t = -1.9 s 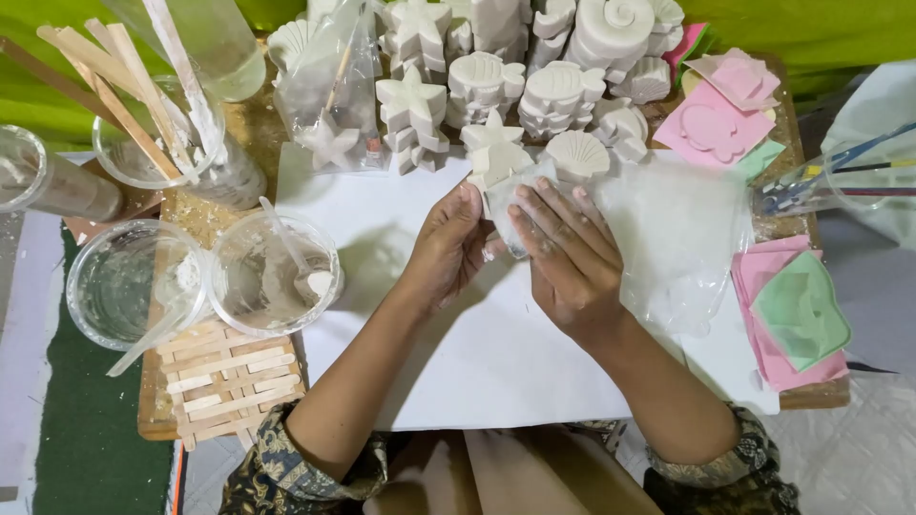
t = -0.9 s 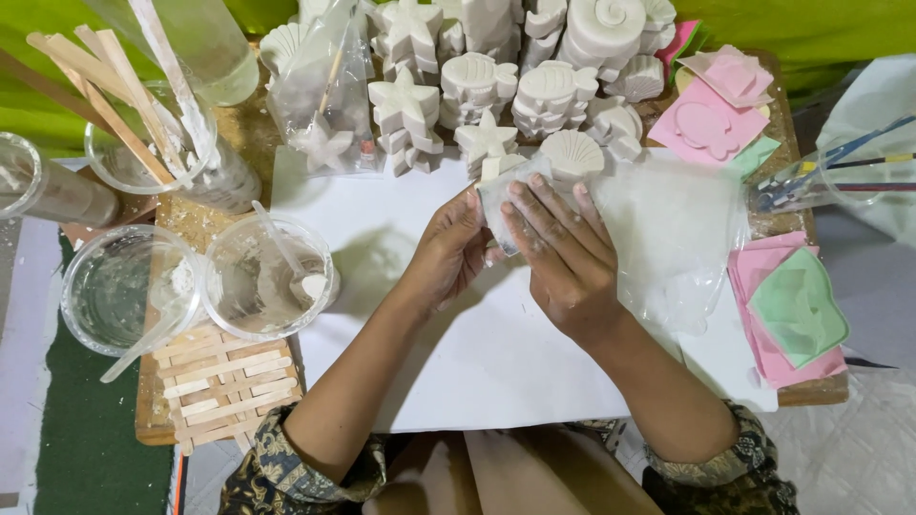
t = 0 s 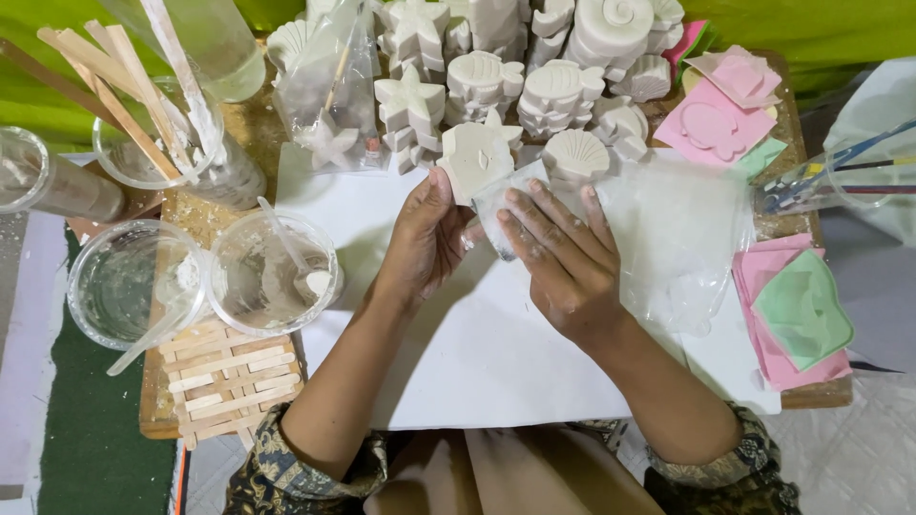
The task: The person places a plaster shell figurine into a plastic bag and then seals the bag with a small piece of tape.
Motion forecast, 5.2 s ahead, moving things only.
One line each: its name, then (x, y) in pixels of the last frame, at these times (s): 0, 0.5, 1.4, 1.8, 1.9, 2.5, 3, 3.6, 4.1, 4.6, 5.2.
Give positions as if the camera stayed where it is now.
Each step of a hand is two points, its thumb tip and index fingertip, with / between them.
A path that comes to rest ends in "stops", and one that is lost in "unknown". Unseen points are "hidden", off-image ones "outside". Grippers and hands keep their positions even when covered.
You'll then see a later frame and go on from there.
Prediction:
white plaster scallop shell figurine: (475, 160) (496, 174) (500, 202) (489, 172) (479, 164) (514, 200) (525, 199) (495, 179) (492, 181) (503, 177) (505, 173)
folded gray sandpaper: (510, 206) (518, 203) (535, 191) (504, 212) (495, 218) (550, 224) (540, 238) (516, 213) (530, 192) (513, 207) (517, 201)
left hand: (445, 165)/(493, 163) (468, 182)/(504, 176) (483, 187)/(525, 205) (456, 164)/(511, 184) (439, 149)/(502, 164) (539, 230)/(454, 131) (537, 232)/(502, 169) (510, 203)/(466, 154) (516, 209)/(473, 158) (521, 214)/(492, 173) (530, 218)/(496, 177)
right hand: (520, 232)/(494, 219) (531, 229)/(509, 213) (549, 204)/(524, 188) (516, 234)/(487, 223) (508, 239)/(480, 234) (564, 213)/(536, 220) (551, 194)/(527, 204) (521, 239)/(495, 239) (533, 215)/(511, 202) (516, 234)/(490, 221) (512, 235)/(487, 224)

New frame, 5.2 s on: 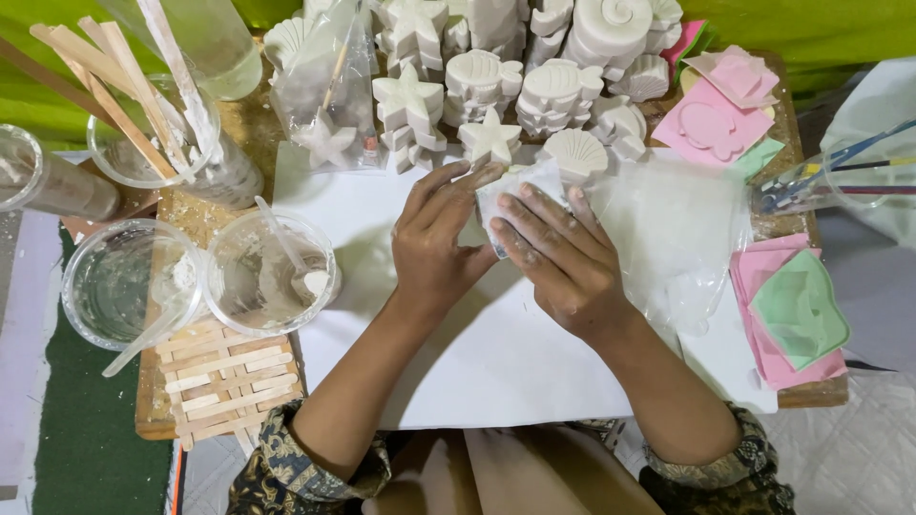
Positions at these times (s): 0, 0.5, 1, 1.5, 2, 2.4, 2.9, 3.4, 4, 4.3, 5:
white plaster scallop shell figurine: (505, 175) (491, 186) (498, 181) (494, 198) (493, 194) (497, 195) (495, 203) (498, 181) (522, 196) (533, 213) (531, 223)
folded gray sandpaper: (518, 203) (531, 193) (502, 228) (539, 191) (548, 179) (555, 176) (541, 182) (633, 196) hidden hidden hidden
left hand: (530, 220)/(496, 178) (516, 211)/(479, 163) (502, 196)/(470, 159) (522, 219)/(488, 175) (521, 218)/(484, 172) (522, 220)/(483, 167) (527, 224)/(490, 175) (512, 211)/(465, 157) (525, 231)/(498, 162) (533, 252)/(518, 170) (529, 228)/(516, 222)
right hand: (513, 237)/(487, 225) (522, 233)/(497, 217) (492, 260)/(471, 255) (525, 233)/(506, 216) (536, 219)/(512, 199) (546, 210)/(522, 190) (542, 212)/(517, 197) (675, 190)/(649, 128) (534, 225)/(574, 150) (547, 216)/(553, 183) (524, 239)/(555, 172)

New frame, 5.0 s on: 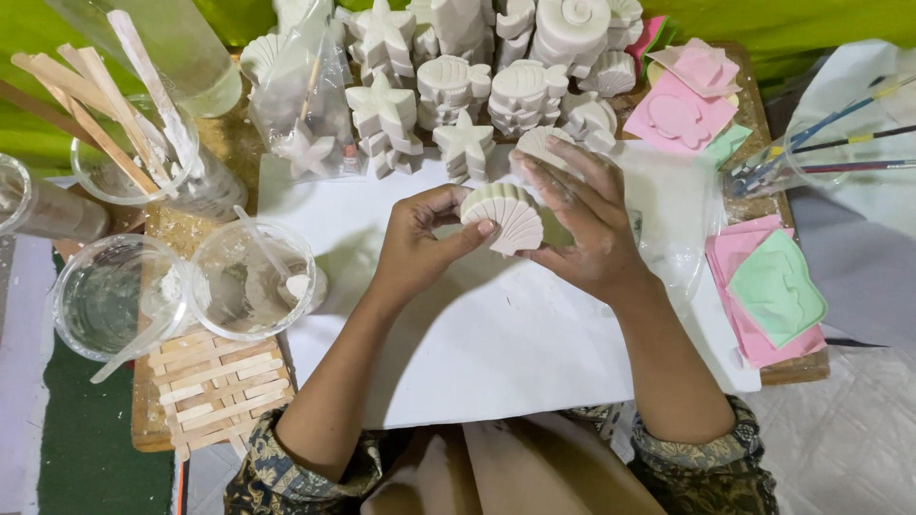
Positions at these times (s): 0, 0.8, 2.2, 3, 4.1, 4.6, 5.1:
white plaster scallop shell figurine: (502, 219) (567, 255) (587, 294) (513, 223) (505, 243) (612, 160) (626, 196)
clear plastic bag: (666, 222) (666, 222) (670, 160) (525, 160) (448, 202) (492, 248) (523, 256)
left hand: (501, 223)/(489, 219) (551, 263)/(541, 259) (578, 305)/(553, 278) (495, 235)/(491, 204) (442, 182)/(454, 188) (493, 245)/(477, 246) (517, 269)/(510, 224)
right hand: (497, 234)/(520, 168) (699, 250)/(729, 224) (734, 191)/(737, 171) (580, 218)/(559, 215) (486, 287)/(495, 196) (591, 199)/(612, 122) (654, 196)/(633, 139)

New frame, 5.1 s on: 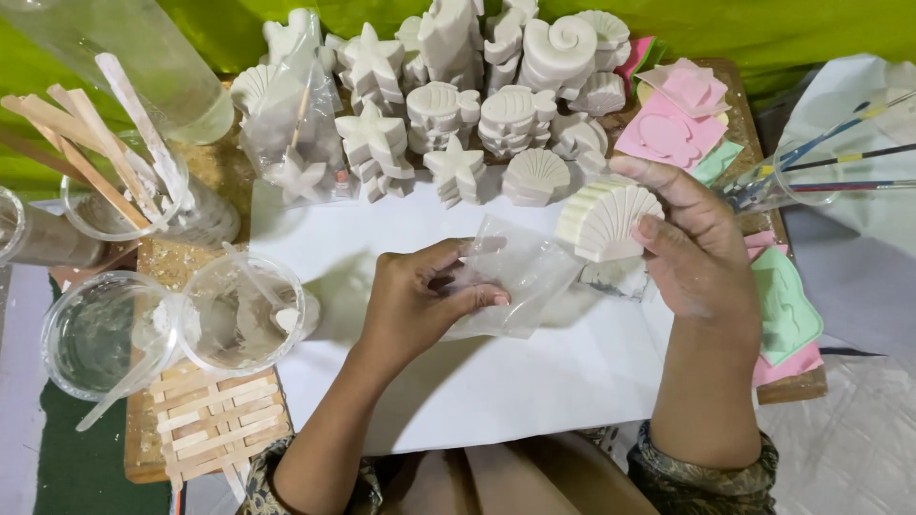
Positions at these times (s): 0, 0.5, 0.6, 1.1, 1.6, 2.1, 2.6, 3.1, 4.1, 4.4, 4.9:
white plaster scallop shell figurine: (613, 220) (629, 236) (628, 234) (629, 233) (599, 230) (575, 232) (562, 196) (540, 209) (550, 228) (529, 230) (505, 234)
clear plastic bag: (512, 280) (529, 288) (529, 288) (531, 289) (520, 283) (522, 285) (506, 261) (504, 265) (496, 287) (499, 290) (489, 292)
left hand: (505, 296)/(497, 251) (517, 306)/(514, 260) (518, 307)/(514, 261) (523, 304)/(519, 264) (520, 303)/(513, 267) (514, 303)/(494, 292) (490, 271)/(478, 275) (491, 267)/(472, 250) (479, 255)/(468, 253) (476, 250)/(457, 259) (493, 262)/(471, 212)
right hand: (640, 223)/(619, 163) (643, 221)/(616, 195) (642, 220)/(617, 193) (642, 218)/(619, 189) (605, 219)/(585, 189) (579, 232)/(556, 196) (568, 209)/(545, 162) (552, 220)/(536, 170) (546, 224)/(527, 189) (534, 231)/(515, 194) (509, 237)/(494, 203)

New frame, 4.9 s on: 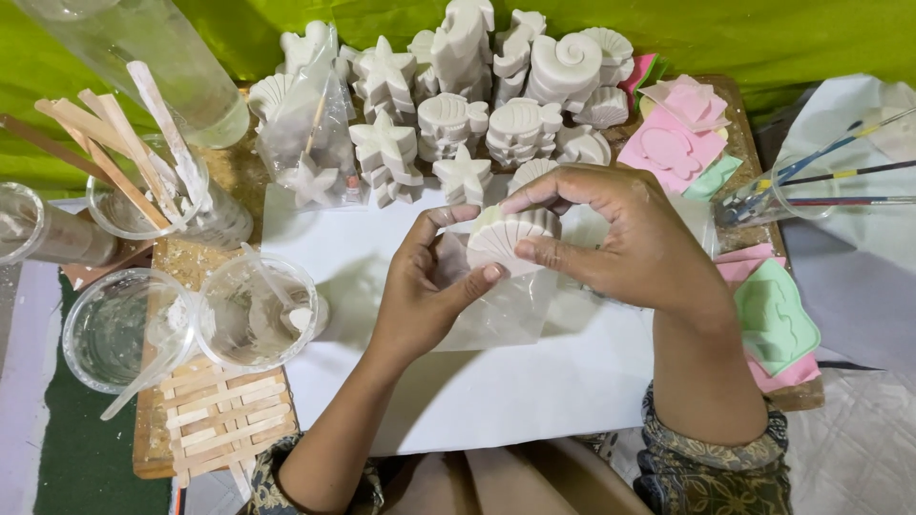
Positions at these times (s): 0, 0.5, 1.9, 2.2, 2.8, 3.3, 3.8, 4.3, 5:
white plaster scallop shell figurine: (511, 240) (486, 248) (456, 246) (466, 256) (481, 228) (469, 230) (460, 224) (460, 229) (448, 221)
clear plastic bag: (494, 296) (481, 297) (497, 303) (473, 329) (472, 296) (473, 300) (477, 297) stops
left hand: (498, 268)/(478, 219) (474, 251)/(481, 232) (478, 256)/(453, 203) (498, 283)/(419, 181) (493, 267)/(495, 247) (469, 247)/(475, 254) (462, 244)/(467, 247) (474, 252)/(478, 243) (453, 225)/(442, 223)
right hand: (515, 244)/(501, 211) (519, 235)/(498, 212) (490, 242)/(478, 199) (480, 267)/(467, 222) (500, 228)/(489, 189) (505, 264)/(483, 197) (502, 258)/(488, 222) (487, 231)/(491, 235) (474, 271)/(481, 183)

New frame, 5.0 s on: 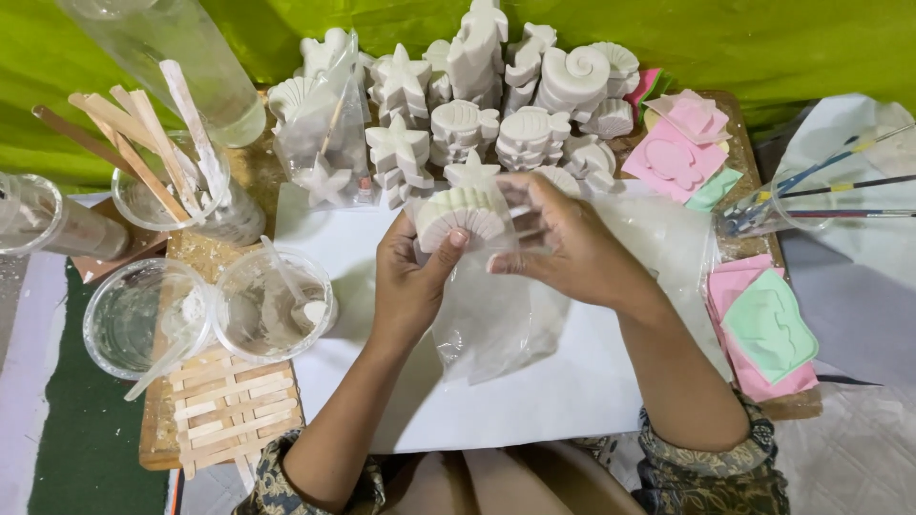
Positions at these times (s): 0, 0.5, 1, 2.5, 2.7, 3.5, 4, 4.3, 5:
white plaster scallop shell figurine: (461, 219) (483, 228) (479, 245) (496, 216) (487, 225) (504, 251) (504, 259) (467, 221) (476, 251)
clear plastic bag: (491, 298) (485, 289) (466, 298) (497, 231) (495, 237) (519, 266) (522, 270) (477, 236) (457, 258)
left hand: (466, 223)/(455, 221) (457, 223)/(453, 223) (442, 211)/(439, 237) (508, 263)/(482, 220) (523, 261)/(496, 222) (518, 247)/(514, 245) (513, 241)/(518, 253) (467, 215)/(460, 207) (451, 206)/(448, 214)
right hand: (485, 267)/(493, 183) (480, 259)/(477, 232) (466, 274)/(465, 245) (524, 206)/(519, 217) (515, 215)/(512, 224) (554, 191)/(551, 215) (542, 200)/(542, 220) (508, 224)/(504, 247) (469, 281)/(464, 248)

